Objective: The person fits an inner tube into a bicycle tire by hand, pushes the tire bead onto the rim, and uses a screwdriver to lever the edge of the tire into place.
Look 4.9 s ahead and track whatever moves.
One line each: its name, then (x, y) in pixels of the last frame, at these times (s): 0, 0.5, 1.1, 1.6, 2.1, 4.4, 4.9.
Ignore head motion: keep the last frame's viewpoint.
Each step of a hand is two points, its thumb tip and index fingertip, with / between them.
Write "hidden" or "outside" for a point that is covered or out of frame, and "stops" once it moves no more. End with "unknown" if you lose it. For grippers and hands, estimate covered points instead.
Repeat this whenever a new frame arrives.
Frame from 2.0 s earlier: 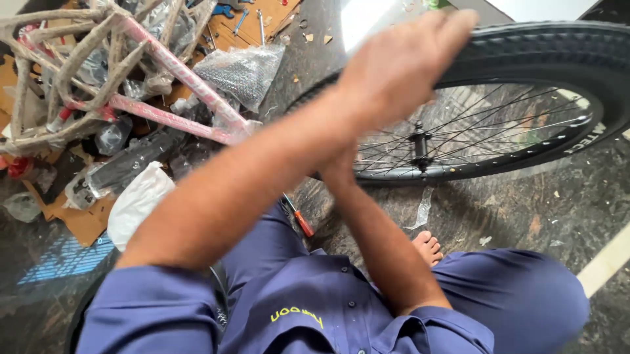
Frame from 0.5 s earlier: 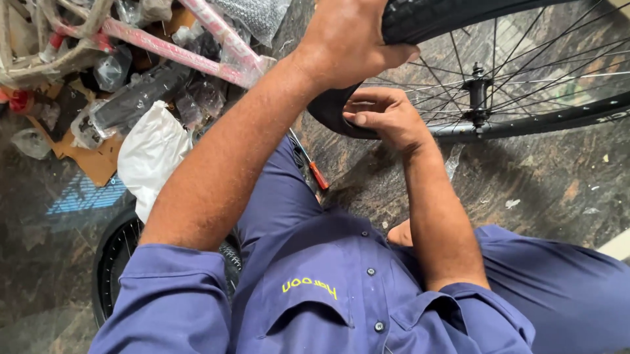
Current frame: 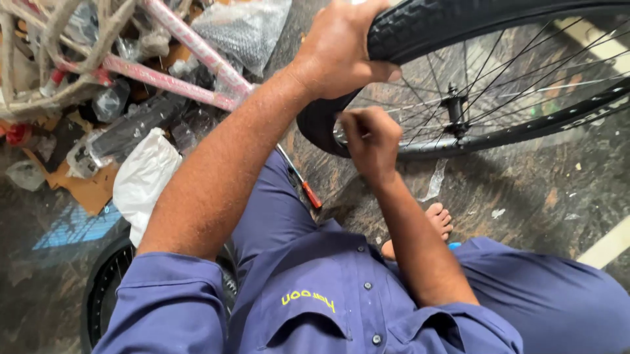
black bicycle wheel with tire: (458, 88) (459, 94) (466, 91) (467, 82) (469, 95) hidden (611, 266)
left hand: (394, 72)/(398, 7) (397, 84)/(402, 26) (423, 76)/(422, 20) (396, 76)/(398, 5) (386, 95)/(396, 37) (464, 102)/(484, 72) (401, 183)/(404, 168)
right hand: (340, 117)/(348, 109) (353, 112)/(353, 91) (352, 100)/(353, 103) (409, 80)/(425, 58) (358, 113)/(349, 111) unknown

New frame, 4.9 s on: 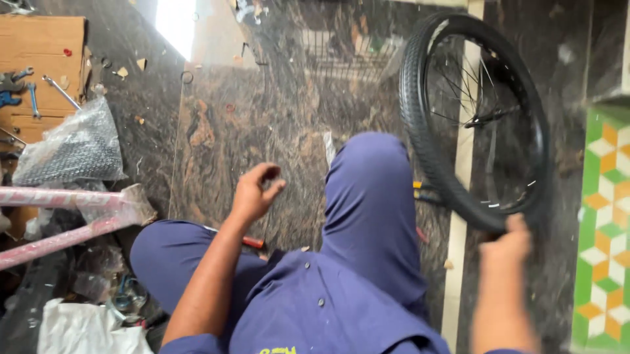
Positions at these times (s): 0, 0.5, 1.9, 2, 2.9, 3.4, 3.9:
black bicycle wheel with tire: (476, 120) (451, 11) hidden hidden outside stops
black bicycle wheel with tire: hidden hidden outside outside (237, 194) (259, 96) (268, 82)
left hand: (282, 179)/(275, 165) (259, 196)/(253, 184) (215, 305)/(189, 333) (193, 330)/outside unknown
right hand: (527, 207)/(528, 204) (477, 92)/(463, 92) (292, 117)/(293, 107) (317, 97)/(320, 87) (463, 7)/outside (460, 37)/(464, 8) (318, 112)/(302, 83)

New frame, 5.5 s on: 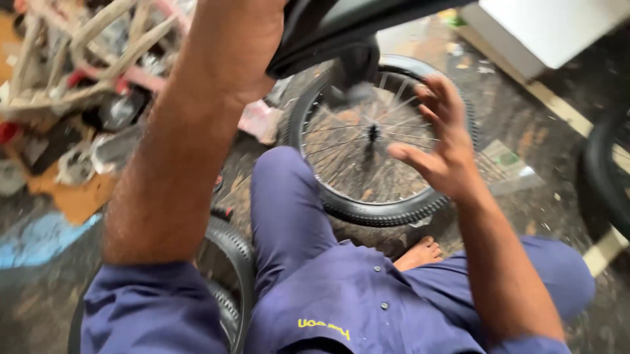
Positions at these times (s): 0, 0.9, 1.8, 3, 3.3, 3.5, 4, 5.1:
right hand: (390, 154)/(430, 85) (383, 190)/(389, 181) (379, 192)/(382, 183) (392, 191)/(396, 183) (393, 196)/(395, 189) (389, 197)/(393, 193) stops

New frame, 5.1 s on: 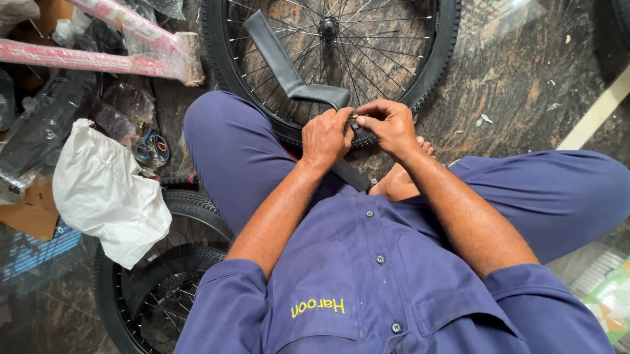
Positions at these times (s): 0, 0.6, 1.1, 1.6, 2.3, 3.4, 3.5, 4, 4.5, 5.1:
black rubber inner tube: (323, 96) (329, 97) (302, 108) (315, 105) (355, 151) (369, 77) (368, 80) (359, 95) (334, 78) (349, 78)
left hand: (349, 126)/(351, 112) (350, 124)/(351, 111) (313, 123)/(312, 113) (324, 111)/(323, 103) (331, 134)/(329, 113) unknown
right hand: (360, 119)/(359, 113) (370, 114)/(370, 106) (433, 138)/(437, 134) (371, 104)/(371, 101) (391, 151)/(384, 128) (445, 100)/(429, 86) (423, 109)/(411, 99) (409, 121)/(396, 118) (424, 108)/(411, 95) (421, 107)/(420, 92)

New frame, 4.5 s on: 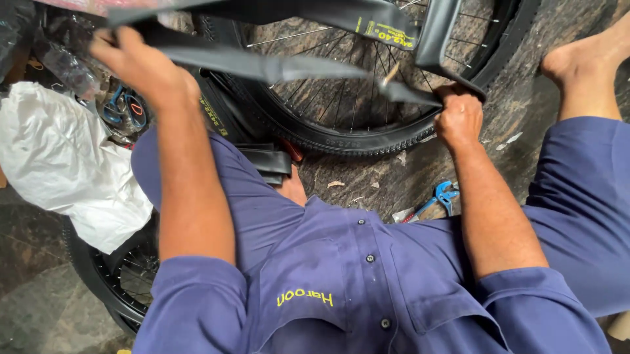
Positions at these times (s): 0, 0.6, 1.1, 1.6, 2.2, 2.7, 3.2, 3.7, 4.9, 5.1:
black bicycle wheel with tire: (369, 20) (369, 20) (369, 20) (369, 20) (369, 20) (369, 20) (377, 25) (374, 28) (371, 6) (377, 10)
black rubber inner tube: (345, 59) (359, 63) (373, 61) (368, 64) (384, 62) (386, 56) (386, 53) (387, 40) (380, 7) (382, 10)
left hand: (134, 27)/(117, 19) (225, 43)/(215, 36) (290, 106)/(289, 83) (264, 84)/(257, 71) (295, 128)/(292, 111) unknown
right hand: (444, 110)/(434, 91) (441, 106)/(445, 86) (453, 84)/(454, 69) (446, 97)/(449, 66) (438, 108)/(445, 97) (387, 135)/(400, 101) (368, 125)/(365, 115) (343, 147)/(338, 134) (353, 154)/(362, 132) (357, 150)/(356, 133)

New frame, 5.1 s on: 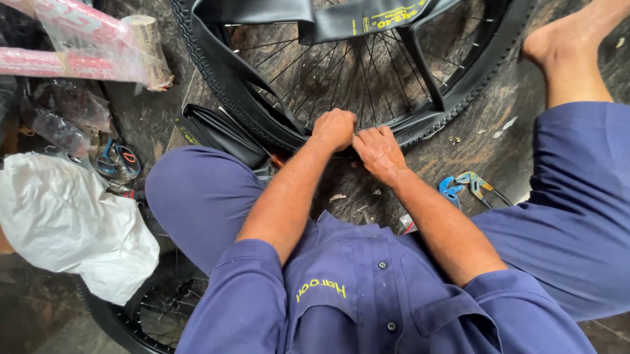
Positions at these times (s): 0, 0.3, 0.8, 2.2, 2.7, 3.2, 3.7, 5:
black bicycle wheel with tire: (352, 20) (366, 22) (356, 27) (331, 28) (335, 24) (357, 13) (346, 15) (347, 14)
black rubber inner tube: (354, 25) (356, 24) (355, 25) (380, 28) stops
left hand: (347, 129)/(352, 125) (348, 127)/(349, 118) (345, 132)/(348, 125) (334, 124)/(336, 112) (255, 101)/(233, 132) (286, 97)/(245, 128) (286, 107)/(230, 121) (288, 106)/(232, 123)
right hand: (358, 158)/(354, 142) (361, 165)/(355, 148) (359, 162)/(359, 154) (424, 111)/(436, 103) (447, 130)/(451, 123) (433, 62)/(429, 54) (331, 111)/(327, 107) (334, 113)/(333, 102)

